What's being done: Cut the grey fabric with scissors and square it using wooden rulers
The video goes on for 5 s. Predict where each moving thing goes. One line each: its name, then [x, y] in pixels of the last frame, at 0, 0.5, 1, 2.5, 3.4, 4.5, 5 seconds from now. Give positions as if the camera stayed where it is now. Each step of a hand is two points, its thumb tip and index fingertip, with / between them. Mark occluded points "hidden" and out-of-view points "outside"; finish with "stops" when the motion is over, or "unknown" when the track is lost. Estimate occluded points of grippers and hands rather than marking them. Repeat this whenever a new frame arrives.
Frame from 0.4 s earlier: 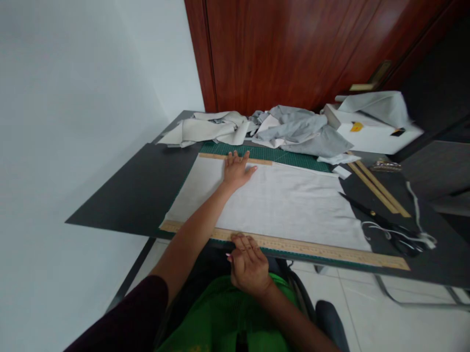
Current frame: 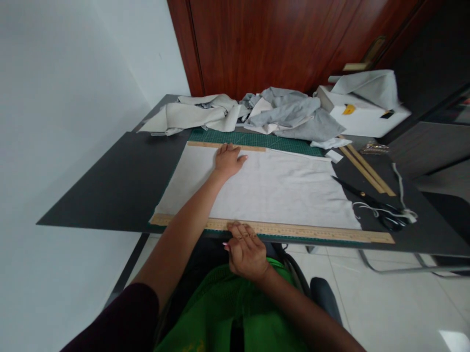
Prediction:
long wooden ruler: [268, 230] [251, 233] [249, 234] [268, 228] stops
small pink tailor's chalk: [225, 244] [226, 249] [236, 249] [225, 245] stops
right hand: [226, 244]/[227, 245] [229, 249]/[225, 242] [235, 255]/[233, 244] [228, 246]/[226, 245] stops

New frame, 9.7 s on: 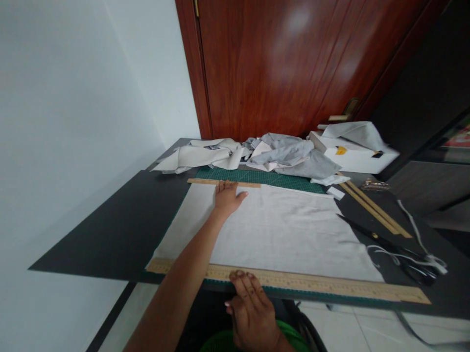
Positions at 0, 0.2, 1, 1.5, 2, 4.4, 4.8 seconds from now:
long wooden ruler: [279, 281] [279, 281] [269, 282] [268, 281] [274, 281] stops
small pink tailor's chalk: [228, 304] [228, 304] [227, 310] [230, 309] [229, 309] [168, 274] [238, 169]
right hand: [237, 304]/[230, 303] [238, 304]/[231, 303] [232, 308]/[230, 308] [230, 304]/[233, 313] [231, 306]/[232, 310] [176, 284]/[164, 279] [237, 168]/[235, 172]

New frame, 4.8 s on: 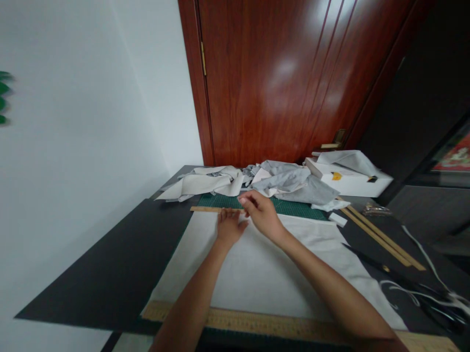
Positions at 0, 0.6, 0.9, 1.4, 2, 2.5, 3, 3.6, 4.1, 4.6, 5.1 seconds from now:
small pink tailor's chalk: [242, 200] [266, 211] stops
right hand: [241, 200]/[238, 203] [260, 211]/[261, 209] stops

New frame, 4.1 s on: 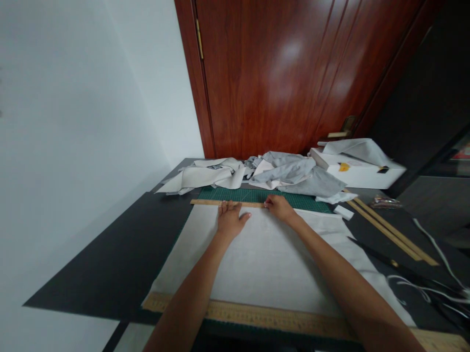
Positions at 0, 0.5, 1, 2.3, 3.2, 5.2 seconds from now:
small pink tailor's chalk: [266, 204] [266, 204] [267, 204] [267, 205] [283, 189] hidden

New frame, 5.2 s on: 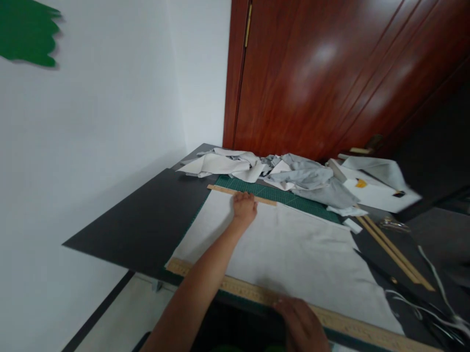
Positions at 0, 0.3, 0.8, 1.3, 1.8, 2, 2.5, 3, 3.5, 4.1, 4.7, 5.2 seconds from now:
light grey fabric panel: [273, 246] [273, 246] [273, 246] [275, 245] [269, 243] [271, 245] [270, 247] [254, 268] [254, 263] [254, 263] [252, 266] [254, 262]
long wooden ruler: hidden [287, 303] [285, 299] [282, 295] [298, 303] [299, 306] [308, 305] [319, 280] [319, 270] [321, 278] [292, 290] [280, 246]
short wooden ruler: [241, 195] [241, 195] [231, 190] [231, 191] [201, 205] [199, 203] [185, 204] [149, 259] [170, 226] [180, 205] stops
left hand: [257, 204]/[253, 197] [254, 202]/[251, 199] [259, 205]/[255, 193] [270, 230]/[265, 212] [252, 238]/[244, 216] [236, 234]/[234, 212] [220, 230]/[213, 208] [223, 282]/[196, 244] [185, 230]/[181, 216] [214, 214]/[217, 197] [212, 248]/[218, 235] [208, 247]/[206, 233]

